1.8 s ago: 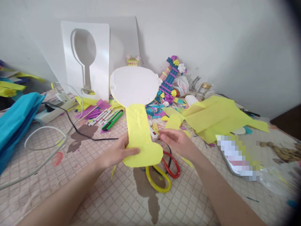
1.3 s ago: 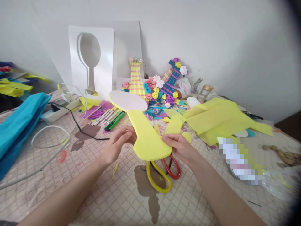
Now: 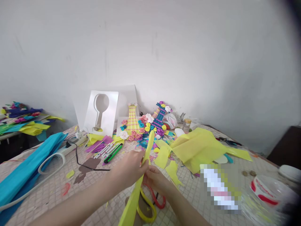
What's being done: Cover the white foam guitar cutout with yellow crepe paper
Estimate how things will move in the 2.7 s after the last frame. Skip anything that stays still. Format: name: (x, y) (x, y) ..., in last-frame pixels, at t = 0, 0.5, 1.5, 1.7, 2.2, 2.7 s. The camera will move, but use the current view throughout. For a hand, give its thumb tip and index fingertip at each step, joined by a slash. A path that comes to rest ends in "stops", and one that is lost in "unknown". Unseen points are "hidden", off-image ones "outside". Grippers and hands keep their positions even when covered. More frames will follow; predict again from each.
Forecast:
guitar-shaped foam cutout: (139, 182) (131, 187) (140, 166) (141, 164) (144, 138) (141, 155)
left hand: (147, 159)/(142, 165) (138, 153)/(138, 159) (132, 157)/(136, 155) (132, 156)/(136, 154) (131, 168)/(136, 151) unknown
right hand: (147, 169)/(139, 173) (146, 165)/(142, 171) (151, 158)/(149, 158) (153, 157)/(151, 155) (142, 180)/(140, 160) (154, 156)/(157, 149)

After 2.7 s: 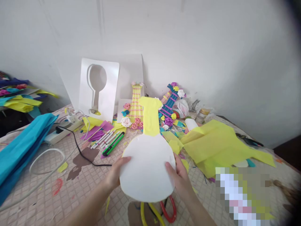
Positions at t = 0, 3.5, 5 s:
guitar-shaped foam cutout: (148, 156) (133, 139) (122, 129)
right hand: (167, 162)/(168, 149) (175, 127)/(180, 119) (188, 190)/(187, 192)

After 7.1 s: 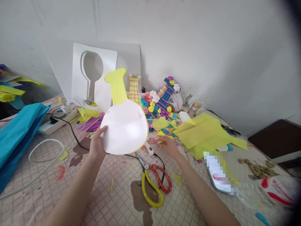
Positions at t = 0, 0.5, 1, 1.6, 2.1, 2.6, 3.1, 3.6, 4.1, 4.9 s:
guitar-shaped foam cutout: (123, 119) (127, 121) (133, 126) (124, 120) (121, 143) (108, 190) (101, 195) (105, 180) (103, 184) (125, 164)
red and yellow scissors: (155, 180) (155, 180) (155, 180) (151, 181) (169, 184) (192, 174) (196, 177) stops
white hot glue gun: (149, 148) (149, 148) (149, 148) (149, 148) (149, 148) (149, 148) (149, 144) (168, 166) stops
left hand: (107, 129)/(108, 125) (111, 129)/(112, 124) (117, 130)/(116, 124) (108, 129)/(112, 125) (102, 150)/(103, 139) (88, 205)/(83, 190) (79, 212)/(74, 197) (85, 192)/(80, 181) (81, 195)/(78, 185) (106, 168)/(103, 159)
right hand: (159, 142)/(156, 141) (168, 129)/(167, 128) (169, 112)/(171, 111) (153, 189)/(153, 171) (170, 184)/(167, 170) (176, 158)/(175, 152) (151, 147)/(151, 149) (172, 164)/(173, 171) (153, 137)/(153, 136) (166, 160)/(172, 160)

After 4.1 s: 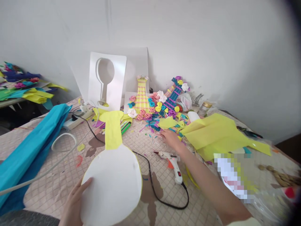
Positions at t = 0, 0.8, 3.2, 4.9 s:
guitar-shaped foam cutout: (112, 174) (132, 158) stops
large yellow crepe paper sheet: (218, 135) (218, 135) (161, 174) (80, 206)
left hand: (94, 180)/(92, 172) (115, 160)/(113, 153) (147, 181)/(151, 174) unknown
right hand: (159, 136)/(160, 135) (171, 158)/(178, 159) (190, 217)/(189, 217) (144, 134)/(144, 133)

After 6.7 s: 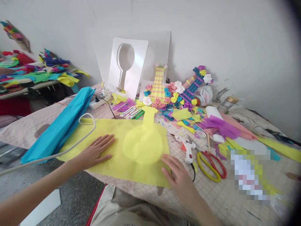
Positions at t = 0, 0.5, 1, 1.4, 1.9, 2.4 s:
left hand: (110, 156)/(115, 139) (131, 146)/(134, 133) unknown
right hand: (163, 171)/(159, 161) (148, 145)/(145, 139) (145, 141)/(147, 129) (144, 142)/(148, 130) (152, 139)/(154, 127) (206, 164)/(209, 156)

